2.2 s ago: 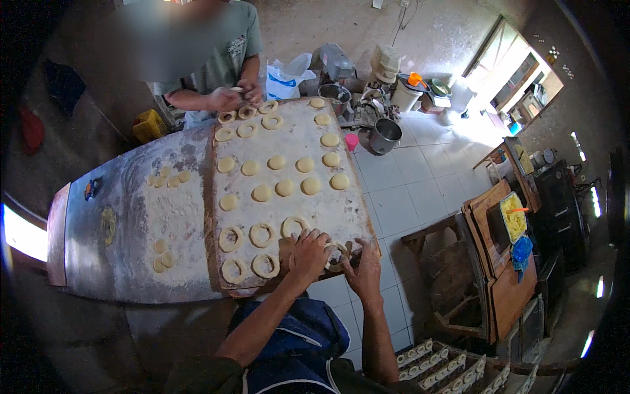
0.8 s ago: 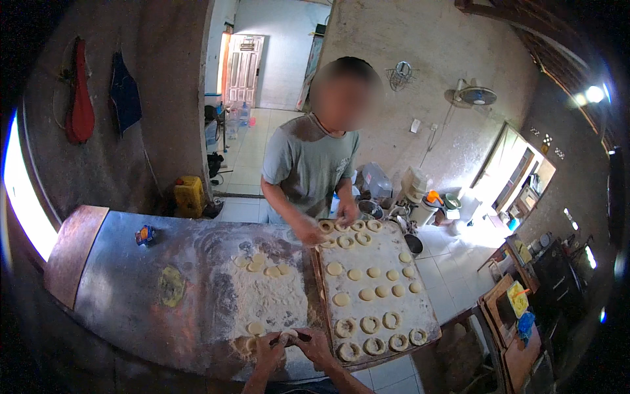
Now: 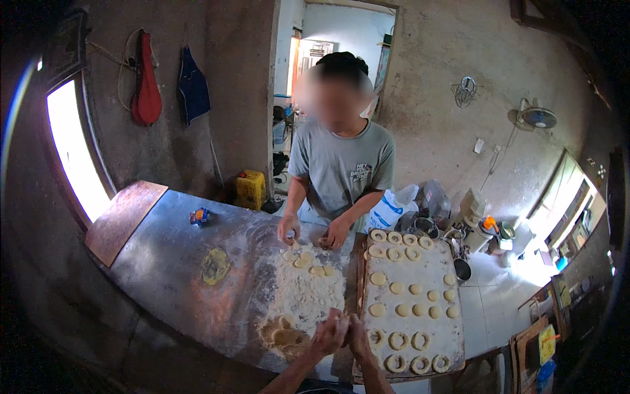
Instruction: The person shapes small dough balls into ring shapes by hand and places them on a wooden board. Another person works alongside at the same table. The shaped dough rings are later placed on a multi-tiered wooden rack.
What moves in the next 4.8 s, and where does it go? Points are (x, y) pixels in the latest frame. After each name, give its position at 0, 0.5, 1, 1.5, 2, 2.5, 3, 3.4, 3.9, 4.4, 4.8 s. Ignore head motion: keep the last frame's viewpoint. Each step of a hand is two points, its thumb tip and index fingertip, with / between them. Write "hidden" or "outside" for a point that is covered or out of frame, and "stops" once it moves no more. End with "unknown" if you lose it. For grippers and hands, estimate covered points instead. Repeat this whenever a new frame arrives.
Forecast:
dough piece: (346, 325) (388, 338) (427, 342) (461, 355) stops
dough piece: (281, 337) (281, 337) (281, 337) (281, 337) (281, 337) (273, 335) (312, 328) (306, 326) (326, 325) (369, 326) (422, 337)
left hand: (341, 323)/(339, 322) (377, 329)/(381, 328) (417, 338)/(415, 338) (457, 342)/(449, 346) (455, 356)/(452, 349) (273, 336)/(269, 331) (307, 331)/(303, 326) (303, 325)/(303, 320) (313, 315)/(316, 312) (363, 313)/(368, 319) (408, 323)/(406, 334)
right hand: (355, 317)/(343, 326) (391, 330)/(387, 332) (436, 338)/(423, 346) (454, 360)/(452, 358) (454, 367)/(463, 358) (464, 349)/(472, 340) (328, 335)/(329, 324) (307, 333)/(314, 310) (339, 315)/(326, 323) (380, 318)/(369, 334) (434, 326)/(420, 342)

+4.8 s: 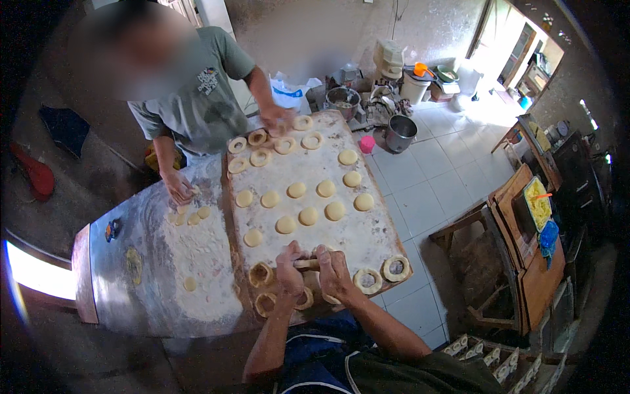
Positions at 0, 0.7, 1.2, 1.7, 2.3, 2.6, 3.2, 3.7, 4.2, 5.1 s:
dough piece: (308, 263) (359, 261) (356, 245) stops
dough piece: (189, 284) (189, 284) (189, 284) (192, 284) (194, 288) (197, 290) (235, 267) (316, 260) (385, 252) (385, 239)
left hand: (291, 245)/(298, 257) (341, 243)/(339, 245) (352, 241)/(341, 232) (197, 284)/(190, 281) (196, 291)/(197, 285) (194, 295)/(191, 281) (220, 253)/(228, 255) (309, 249)/(314, 249) (373, 234)/(367, 235) (341, 213)/(333, 204)
right hand: (315, 247)/(315, 266) (358, 262)/(358, 257) (368, 270)/(365, 255) (338, 266)/(331, 254) (199, 291)/(196, 271) (198, 284)/(194, 272) (233, 254)/(240, 268) (318, 263)/(319, 249) (382, 258)/(386, 248) (367, 212)/(362, 202)

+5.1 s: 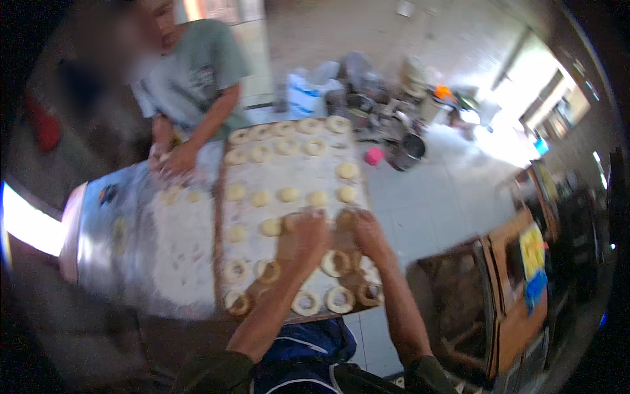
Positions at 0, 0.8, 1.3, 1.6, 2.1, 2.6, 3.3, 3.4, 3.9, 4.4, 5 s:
dough piece: (315, 217) (176, 282) (187, 257) (188, 258) (246, 237) (311, 239) (334, 240) (335, 242) (364, 226) (358, 224) (361, 229)
dough piece: (348, 218) (185, 265) (177, 271) (173, 274) (165, 280) stops
dough piece: (272, 227) (272, 227) (272, 227) (272, 227) (272, 227) (272, 227) (272, 227) (272, 227) (272, 227) (272, 227) (251, 244)
left hand: (328, 226)/(323, 215) (180, 278)/(173, 273) (185, 261)/(185, 255) (183, 262)/(183, 248) (233, 227)/(239, 232) (292, 221)/(297, 233) (325, 225)/(328, 232) (326, 225)/(330, 225) (346, 216)/(342, 211) (350, 227)/(340, 215) (252, 246)/(240, 237)
right hand: (355, 230)/(353, 218) (195, 261)/(195, 253) (191, 263)/(193, 248) (192, 260)/(189, 245) (249, 222)/(251, 240) (314, 222)/(311, 246) (341, 229)/(332, 242) (345, 231)/(337, 244) (364, 234)/(365, 228) (363, 232)/(372, 214) (297, 234)/(296, 223)

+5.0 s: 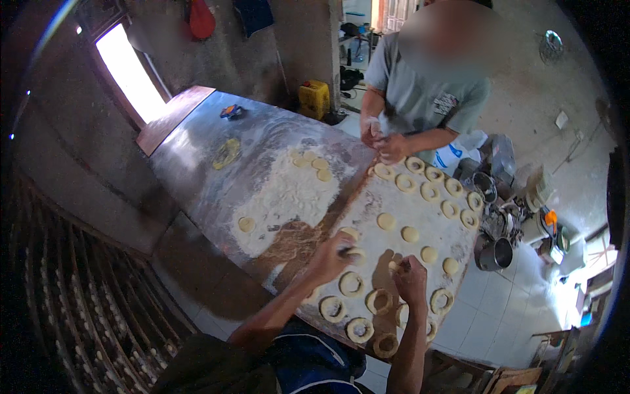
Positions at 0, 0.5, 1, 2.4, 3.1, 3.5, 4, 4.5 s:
dough piece: (354, 254) (247, 224) (266, 210) (362, 267) (407, 301) (417, 288) stops
dough piece: (396, 266) (281, 210) (262, 229) (262, 229) (262, 229) (262, 229) (259, 226) (267, 217)
left hand: (353, 256)/(349, 242) (261, 238)/(256, 227) (261, 211)/(261, 207) (358, 254)/(362, 259) (407, 283)/(399, 287) (415, 281)/(415, 271) (264, 230)/(262, 222) (273, 223)/(269, 214)
right hand: (392, 271)/(398, 262) (285, 214)/(290, 207) (272, 215)/(275, 208) (371, 265)/(362, 270) (410, 301)/(411, 296) (411, 315)/(432, 298) (407, 317)/(413, 308) (315, 258)/(318, 250)

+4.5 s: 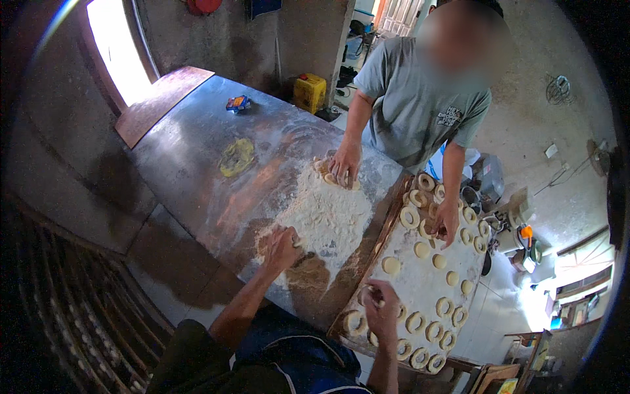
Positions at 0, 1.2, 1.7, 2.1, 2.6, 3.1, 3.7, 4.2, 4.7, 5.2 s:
dough piece: (276, 251) (276, 251) (276, 251) (276, 251) (276, 251) (276, 251) (277, 251) (288, 240) (307, 255) (354, 270)
dough piece: (292, 239) (331, 272) (394, 299) (421, 308) (427, 296) stops
dough piece: (392, 265) (392, 265) (392, 265) (392, 265) (392, 265) (392, 265) (318, 240) (309, 234) stops
left hand: (299, 245)/(294, 235) (324, 258)/(331, 262) (390, 274)/(391, 281) (414, 280)/(409, 291) (414, 280)/(414, 273) (350, 281)/(347, 272) (279, 254)/(275, 245) (283, 244)/(288, 241) (304, 262)/(304, 240) (351, 246)/(353, 254)
right hand: (367, 292)/(368, 283) (337, 271)/(332, 275) (411, 294)/(396, 301) (429, 302)/(416, 312) (431, 310)/(445, 299) (387, 297)/(395, 278) (319, 244)/(326, 232) (290, 248)/(300, 232) (324, 242)/(320, 238) (368, 254)/(350, 262)

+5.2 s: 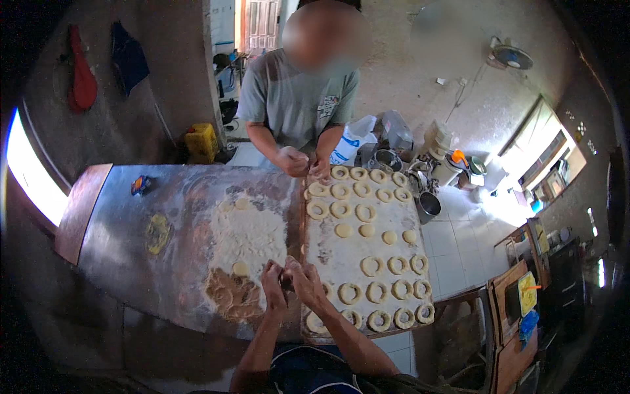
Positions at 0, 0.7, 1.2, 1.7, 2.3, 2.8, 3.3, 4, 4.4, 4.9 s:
dough piece: (286, 279) (348, 283) (343, 281) (345, 268) stops
dough piece: (241, 268) (241, 268) (241, 268) (241, 268) (244, 269) (250, 281) (261, 286) (303, 268) (313, 283) (313, 283)
left hand: (274, 261)/(281, 266) (345, 286)/(333, 285) (321, 276)/(326, 280) (336, 267)/(326, 255) (248, 271)/(245, 269) (243, 286)/(245, 280) (254, 289)/(253, 275) (295, 262)/(299, 272) (290, 269)/(303, 274) (295, 275)/(305, 278)
right hand: (292, 260)/(285, 274) (353, 269)/(344, 288) (354, 271)/(346, 284) (355, 280)/(357, 261) (307, 288)/(306, 275) (255, 287)/(259, 274) (264, 278)/(262, 263) (305, 262)/(299, 279) (326, 269)/(317, 282) (322, 281)/(319, 288)

